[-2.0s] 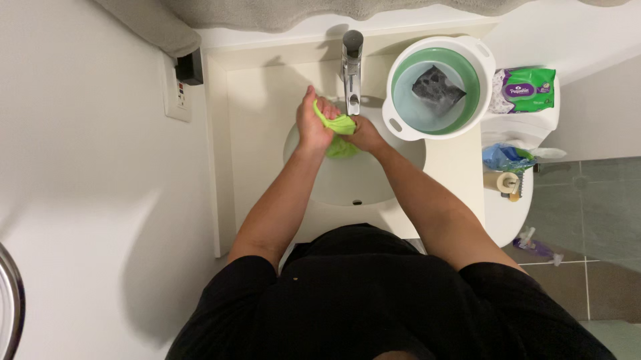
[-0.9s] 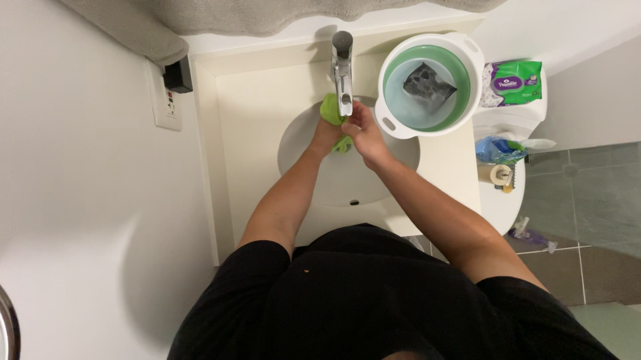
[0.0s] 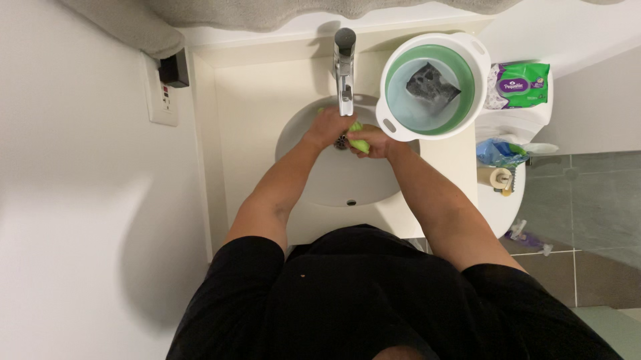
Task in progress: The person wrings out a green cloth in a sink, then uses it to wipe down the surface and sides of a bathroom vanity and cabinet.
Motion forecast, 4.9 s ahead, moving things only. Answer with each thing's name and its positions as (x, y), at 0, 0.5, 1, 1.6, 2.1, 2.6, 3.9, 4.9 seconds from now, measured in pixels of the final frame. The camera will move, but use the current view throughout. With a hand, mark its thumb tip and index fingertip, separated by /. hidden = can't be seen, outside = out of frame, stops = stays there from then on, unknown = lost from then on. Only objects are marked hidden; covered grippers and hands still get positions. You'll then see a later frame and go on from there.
green cloth: (358, 140) (343, 135) (346, 129) (364, 138) (351, 131) (337, 153) (350, 130) (333, 144)
left hand: (349, 124)/(350, 120) (347, 138)/(354, 125) (345, 128)/(330, 120) (348, 146)/(361, 125) (341, 119)/(344, 115) (347, 146)/(348, 138) (336, 155)/(352, 133) (346, 131)/(343, 122)
right hand: (348, 134)/(348, 136) (350, 135)/(348, 113) (352, 134)/(366, 131) (359, 124)/(349, 147) (354, 107)/(346, 125) (344, 121)/(347, 126) (359, 121)/(349, 131) (340, 113)/(344, 123)

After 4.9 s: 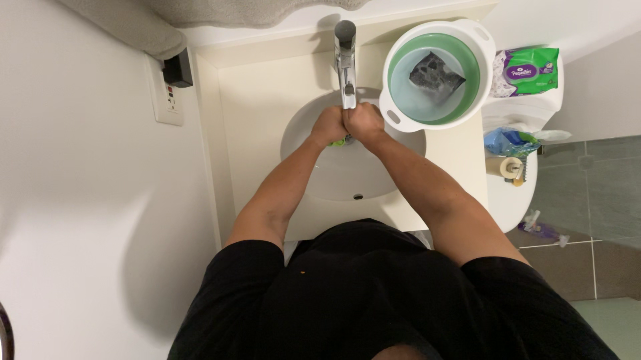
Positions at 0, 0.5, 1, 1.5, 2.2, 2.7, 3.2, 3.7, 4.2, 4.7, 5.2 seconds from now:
green cloth: (342, 139) (346, 123) (349, 123) (356, 137) (337, 148) (335, 151) (345, 156) (340, 150) (342, 151) (337, 155) (353, 155)
chrome faucet handle: (346, 40) (346, 40) (346, 40) (346, 40) (346, 40) (346, 40) (346, 40) (346, 40) (346, 40) (355, 53) (354, 52)
left hand: (354, 126)/(351, 117) (353, 134)/(341, 114) (351, 133)/(331, 112) (350, 124)/(361, 113) (343, 157)/(340, 151) (348, 169)/(341, 162) (340, 171)/(330, 157) (338, 167)/(324, 155) (341, 168)/(327, 154) (339, 171)/(323, 158) (351, 169)/(337, 154)
right hand: (347, 107)/(351, 118) (353, 107)/(358, 117) (357, 120)/(352, 124) (353, 120)/(350, 140) (340, 136)/(334, 126) (337, 143)/(329, 139) (356, 106)/(348, 112) (362, 115)/(356, 111) (366, 118)/(360, 113) (357, 62)/(358, 73) (359, 111)/(366, 99)

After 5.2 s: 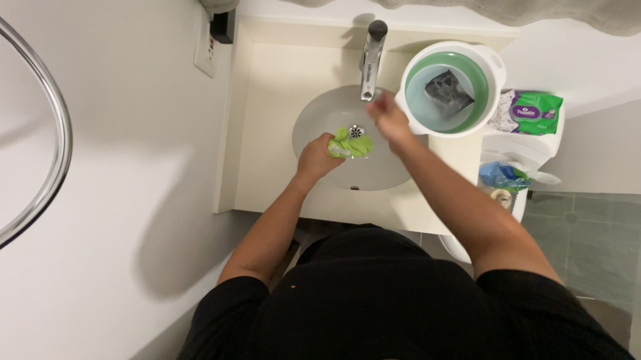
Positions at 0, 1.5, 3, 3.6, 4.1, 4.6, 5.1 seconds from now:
green cloth: (350, 144) (350, 141) (364, 134) (363, 126) (369, 157) (355, 122) (361, 149)
left hand: (344, 157)/(335, 140) (341, 139)/(341, 139) (354, 140)/(354, 116) (353, 140)/(338, 125) (360, 148)/(374, 131) (353, 110)/(354, 105) (367, 140)/(364, 130)
right hand: (364, 104)/(374, 97) (355, 139)/(353, 127) (379, 162)/(372, 119) (369, 127)/(362, 130) (362, 139)/(358, 164) (359, 77)/(363, 85) (346, 115)/(353, 109)

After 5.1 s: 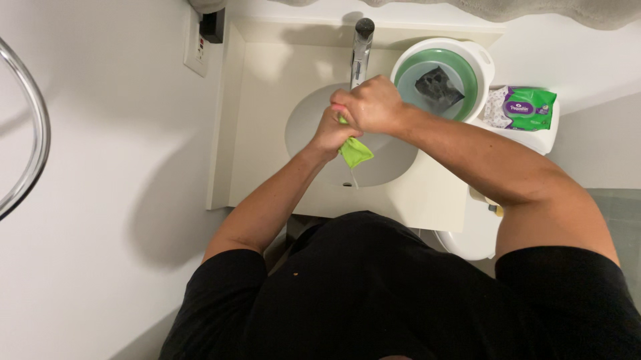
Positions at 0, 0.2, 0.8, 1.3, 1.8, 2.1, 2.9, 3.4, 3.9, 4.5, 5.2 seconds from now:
green cloth: (352, 143) (355, 147) (350, 129) (346, 121) (364, 135) (365, 147) (354, 123) (363, 121) (368, 135) (358, 123) (352, 122)
left hand: (359, 134)/(355, 124) (362, 138)/(359, 130) (347, 122)/(341, 120) (340, 113)/(321, 113) (357, 147)/(364, 135) (354, 130)/(357, 126) (343, 116)/(346, 101) (355, 147)/(349, 111) (357, 120)/(358, 111) (344, 126)/(345, 123) (355, 138)/(356, 121)
right hand: (336, 108)/(342, 103) (339, 119)/(345, 115) (355, 134)/(360, 122) (361, 124)/(363, 114) (366, 128)/(361, 145) (363, 136)/(352, 157) (351, 136)/(353, 124) (376, 108)/(362, 132) (380, 118)/(361, 142) (368, 124)/(362, 113) (359, 122)/(348, 109)

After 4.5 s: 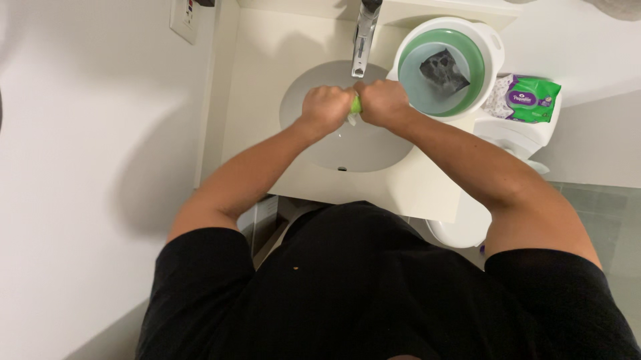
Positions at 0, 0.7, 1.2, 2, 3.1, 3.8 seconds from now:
green cloth: (356, 104) (350, 102) (356, 116) (365, 108) (348, 89) (359, 113)
left hand: (341, 107)/(342, 103) (352, 120)/(354, 102) (358, 137)/(350, 104) (357, 97)/(356, 90) (351, 92)/(346, 88) (350, 118)/(355, 96)
right hand: (366, 106)/(361, 94) (357, 103)/(347, 88) (359, 130)/(367, 119) (369, 115)/(352, 118) (355, 102)/(346, 59) (360, 130)/(363, 92)

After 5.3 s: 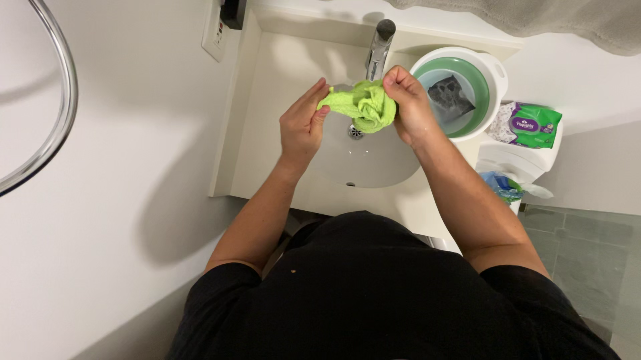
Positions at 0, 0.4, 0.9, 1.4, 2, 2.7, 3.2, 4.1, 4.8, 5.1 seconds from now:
green cloth: (365, 105) (305, 115) (332, 116) (342, 105) (354, 104) (341, 108) (352, 108) (370, 114) (368, 111) (359, 102)
left hand: (328, 104)/(327, 89) (272, 85)/(283, 93) (297, 86)/(301, 91) (341, 111)/(340, 73) (344, 116)/(353, 112) (332, 119)/(338, 104) (326, 112)/(332, 114) (304, 110)/(328, 112) (303, 111)/(298, 88) (263, 90)/(264, 78)
right hand: (389, 76)/(389, 85) (400, 80)/(395, 86) (368, 130)/(373, 120) (362, 111)/(351, 97) (375, 113)/(374, 112) (377, 121)/(367, 86) (373, 108)/(388, 65) (405, 101)/(394, 85) (414, 106)/(406, 88) (447, 81)/(462, 80)

